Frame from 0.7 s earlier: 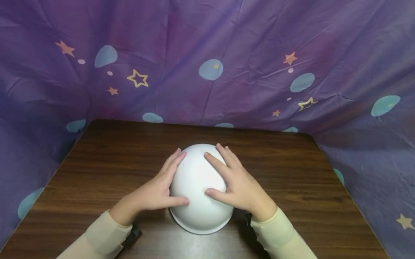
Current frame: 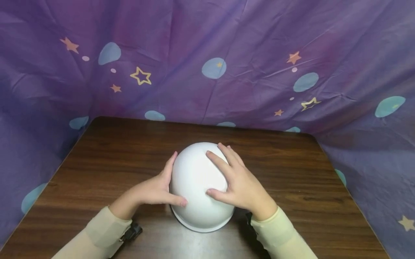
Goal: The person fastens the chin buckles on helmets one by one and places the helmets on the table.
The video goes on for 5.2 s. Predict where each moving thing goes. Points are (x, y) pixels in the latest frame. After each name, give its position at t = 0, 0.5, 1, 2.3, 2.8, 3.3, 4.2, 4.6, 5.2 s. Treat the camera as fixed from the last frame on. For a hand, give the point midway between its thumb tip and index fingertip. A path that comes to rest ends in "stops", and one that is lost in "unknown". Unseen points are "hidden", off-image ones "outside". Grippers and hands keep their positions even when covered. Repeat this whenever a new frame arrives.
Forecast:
white helmet: (203, 187) (202, 187) (203, 188) (204, 175) (206, 174) (207, 174) (208, 174) stops
left hand: (187, 172) (186, 174) (185, 173) (191, 168) (194, 171) (200, 177) (204, 183) (204, 183) (206, 186)

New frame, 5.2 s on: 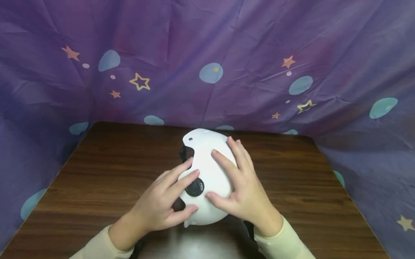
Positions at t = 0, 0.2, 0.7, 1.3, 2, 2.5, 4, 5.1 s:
left hand: (204, 188) (205, 190) (206, 192) (209, 201) (198, 192) (182, 159) (191, 173) (189, 175)
right hand: (216, 171) (215, 173) (213, 174) (200, 184) (209, 183) (210, 175) (215, 174) (222, 166)

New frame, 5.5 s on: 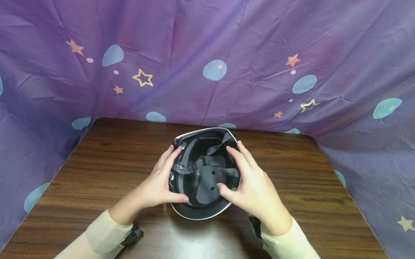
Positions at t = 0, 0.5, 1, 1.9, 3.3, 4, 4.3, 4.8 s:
left hand: (191, 171) (193, 169) (189, 164) (185, 160) (178, 161) (197, 180) (199, 183) (182, 182)
right hand: (228, 164) (228, 166) (229, 170) (230, 175) (212, 176) (199, 181) (201, 186) (229, 176)

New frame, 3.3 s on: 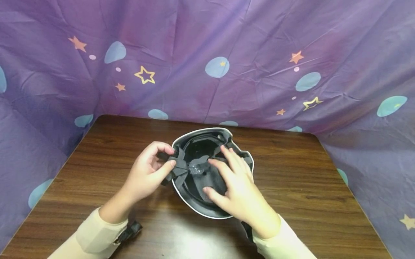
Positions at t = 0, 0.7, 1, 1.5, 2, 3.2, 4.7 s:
white helmet: (211, 173) (213, 171) (212, 171) (205, 169) (202, 170) (208, 170) (210, 173)
left hand: (181, 159) (200, 178) (202, 181) (185, 179) (174, 182) (185, 167) (187, 170)
right hand: (214, 173) (201, 179) (204, 183) (232, 174) (233, 175) (217, 179) (216, 178)

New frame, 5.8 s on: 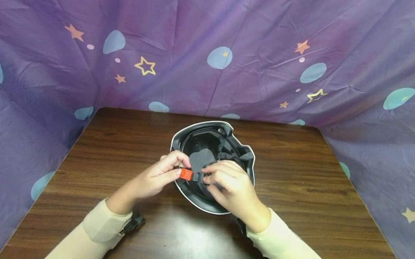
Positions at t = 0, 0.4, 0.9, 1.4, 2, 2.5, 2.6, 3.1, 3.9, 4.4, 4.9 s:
left hand: (191, 168) (193, 168) (196, 171) (196, 173) (200, 178) (201, 180) (201, 179) (197, 169) (183, 144) stops
right hand: (213, 178) (211, 181) (210, 182) (211, 181) (218, 174) (223, 162) (221, 163) (224, 156) (222, 160) (219, 165) (219, 166)

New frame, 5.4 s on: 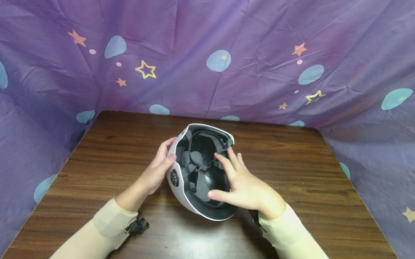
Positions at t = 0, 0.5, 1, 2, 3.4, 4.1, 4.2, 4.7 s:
white helmet: (204, 172) (202, 172) (202, 171) (204, 174) (209, 176) (211, 174) stops
left hand: (183, 145) (185, 145) (184, 149) stops
right hand: (219, 171) (220, 169) (221, 165) (206, 186) (205, 215) (203, 197) (202, 194) (205, 193)

